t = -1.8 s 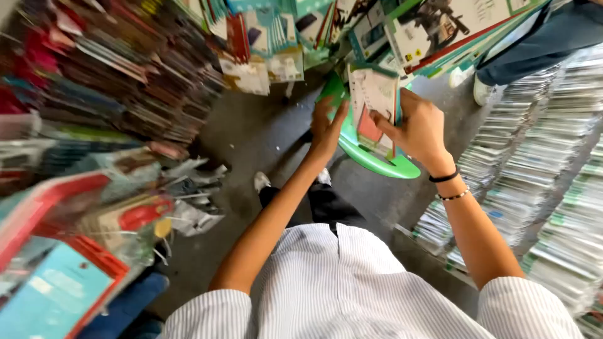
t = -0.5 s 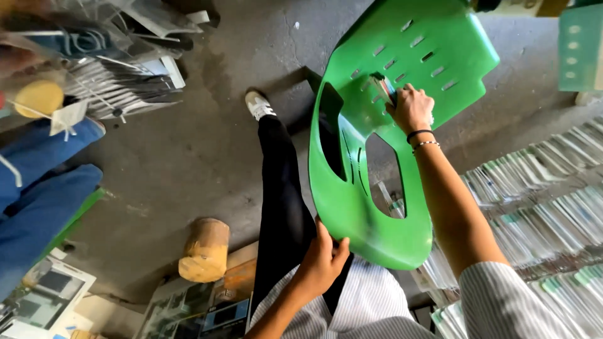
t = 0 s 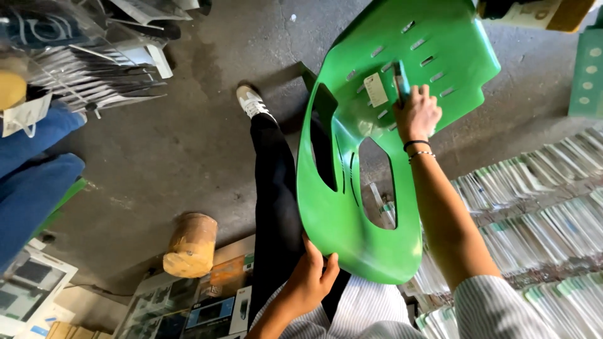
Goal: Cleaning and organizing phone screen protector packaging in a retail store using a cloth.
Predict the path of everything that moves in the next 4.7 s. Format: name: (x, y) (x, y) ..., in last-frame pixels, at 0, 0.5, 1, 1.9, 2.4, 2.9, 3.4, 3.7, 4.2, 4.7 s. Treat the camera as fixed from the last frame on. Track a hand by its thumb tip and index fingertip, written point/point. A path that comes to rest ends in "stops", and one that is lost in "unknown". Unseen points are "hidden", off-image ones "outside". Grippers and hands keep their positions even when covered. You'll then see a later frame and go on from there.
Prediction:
green plastic chair: (379, 132) (378, 132) (396, 164) stops
stack of screen protector packs: (400, 83) (396, 88) (379, 136) stops
grey-white cloth: hidden hidden (385, 183) outside hidden hidden hidden hidden hidden outside
left hand: (337, 260)/(307, 225) (336, 259)/(306, 226) (195, 299)/(161, 268) unknown
right hand: (399, 104)/(412, 96) (368, 121)/(398, 105) (379, 191)/(384, 163) outside unknown

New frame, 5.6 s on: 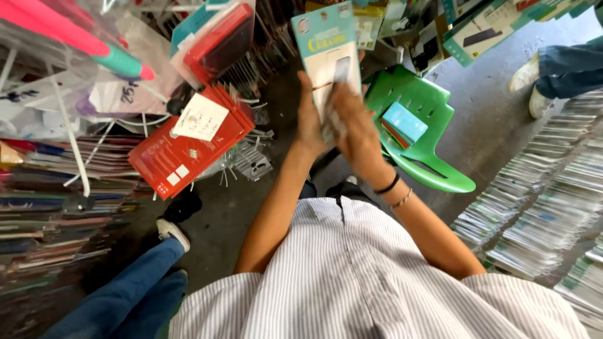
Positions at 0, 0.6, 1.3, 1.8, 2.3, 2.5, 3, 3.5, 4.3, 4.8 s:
grey-white cloth: (333, 115) (333, 99) (320, 80) (314, 105) (385, 20) (367, 109) (445, 45) (471, 87) (422, 115) (427, 84)
teal Matte Ceramic screen protector pack: (329, 68) (367, 78) (329, 76) (326, 69) (381, 97) (376, 65) (417, 65) (426, 57) (435, 65) (436, 71)
left hand: (299, 73)/(346, 54) (331, 93)/(354, 83) (307, 84)/(344, 73) (297, 73)/(339, 59) (351, 87)/(397, 85) (334, 73)/(389, 57) (401, 71)/(427, 57) (424, 67)/(389, 53) (400, 76)/(447, 47) (407, 83)/(443, 58)
right hand: (335, 133)/(325, 102) (346, 106)/(351, 67) (337, 78)/(348, 44) (318, 124)/(316, 88) (386, 41)/(387, 2) (374, 117)/(370, 85) (435, 62)/(457, 22) (461, 86)/(467, 77) (429, 120)/(422, 93) (430, 89)/(436, 58)

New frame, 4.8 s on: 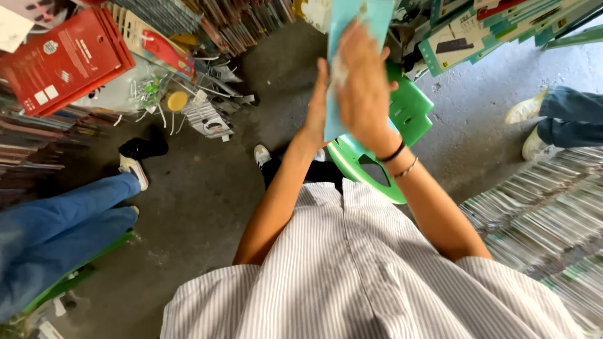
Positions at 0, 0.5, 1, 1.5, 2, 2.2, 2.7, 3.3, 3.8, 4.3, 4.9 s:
grey-white cloth: (338, 73) (327, 49) (334, 91) outside outside outside outside outside hidden hidden hidden
teal Matte Ceramic screen protector pack: (353, 61) (357, 73) (335, 24) outside hidden hidden outside hidden hidden hidden hidden
left hand: (316, 65)/(367, 50) (317, 70)/(367, 67) (317, 38)/(340, 16) outside unknown
right hand: (344, 81)/(348, 45) (333, 63)/(336, 15) (332, 98)/(342, 59) outside unknown

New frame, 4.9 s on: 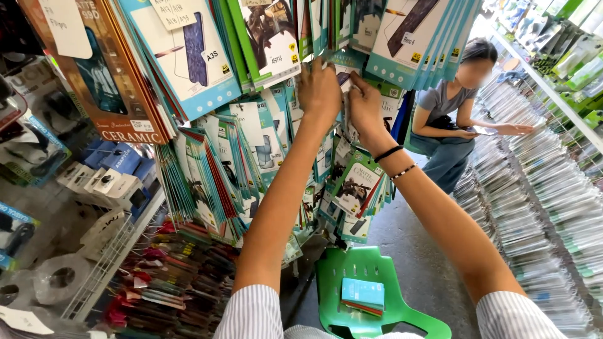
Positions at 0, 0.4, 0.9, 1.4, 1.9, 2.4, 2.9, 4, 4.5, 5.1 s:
grey-white cloth: hidden hidden hidden (360, 117) (370, 126) (370, 130) hidden hidden outside outside
teal Matte Ceramic screen protector pack: (344, 81) (345, 79) (344, 78) (347, 87) (349, 90) (349, 95) (353, 109) hidden hidden hidden
left hand: (329, 82)/(330, 69) (332, 74)/(332, 66) (327, 76)/(327, 70) (337, 71)/(332, 59) (347, 65)/(354, 64) (344, 69)/(351, 72) (337, 147)/(343, 124) outside outside outside
right hand: (353, 90)/(351, 71) (354, 89)/(352, 70) (351, 85)/(350, 69) (363, 93)/(361, 74) (372, 97)/(368, 78) (370, 101)/(366, 81) (359, 133)/(360, 102) outside outside outside

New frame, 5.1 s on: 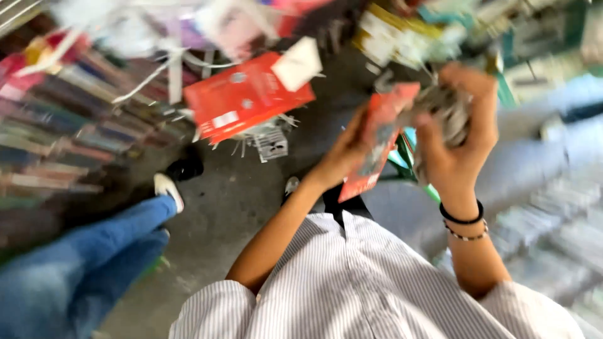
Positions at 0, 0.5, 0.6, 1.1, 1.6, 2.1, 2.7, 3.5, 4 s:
grey-white cloth: (441, 115) (393, 144) (432, 129) (445, 125) (400, 146) (378, 160) (367, 136) (356, 184) (361, 190)
red Ceramic screen protector pack: (379, 139) (402, 167) (392, 173) (420, 152) (437, 125) (410, 132) (384, 166) (394, 153) (384, 151)
left hand: (377, 143)/(386, 107) (379, 148)/(399, 143) (382, 144)/(408, 146) (402, 119)/(441, 132) (413, 100)/(457, 103) (381, 111)/(422, 120) (353, 128)/(401, 131) (364, 129)/(408, 138) (370, 132)/(397, 132)
right hand: (412, 118)/(430, 92) (386, 158)/(395, 131) (414, 148)/(429, 116) (437, 137)/(467, 113) (386, 162)/(405, 137) (374, 175)/(386, 147) (367, 144)/(385, 113) (357, 194)/(371, 168) (369, 188)/(389, 164)

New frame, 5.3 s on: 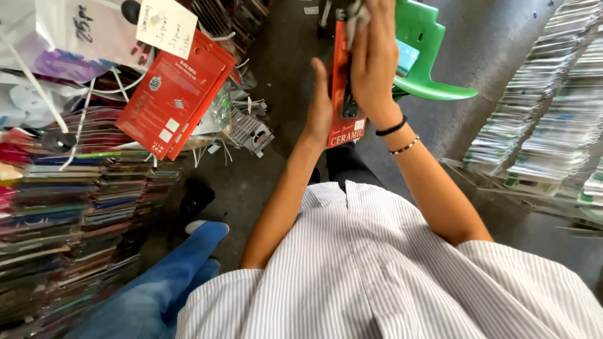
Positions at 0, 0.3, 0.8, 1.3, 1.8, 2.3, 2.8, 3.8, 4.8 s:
grey-white cloth: (355, 21) (324, 43) (346, 71) (356, 135) (388, 206) (380, 234) (386, 233) (377, 271) (384, 331)
red Ceramic screen protector pack: (345, 87) (334, 78) (337, 73) (369, 85) (410, 148) (387, 182) (367, 189) (373, 228) (406, 292)
left hand: (313, 64)/(354, 50) (296, 63)/(336, 41) (313, 63)/(347, 44) (335, 78)/(383, 69) (379, 127)/(427, 118) (358, 163)/(410, 162) (354, 179)/(332, 130) (355, 204)/(399, 210) (384, 277)/(426, 280)
right hand: (363, 29)/outside (338, 52)/(333, 8) (352, 74)/(358, 36) (361, 146)/(362, 113) (380, 221)/(386, 196) (391, 231)/(403, 211) (379, 221)/(394, 213) (396, 275)/(413, 258) outside/(393, 333)

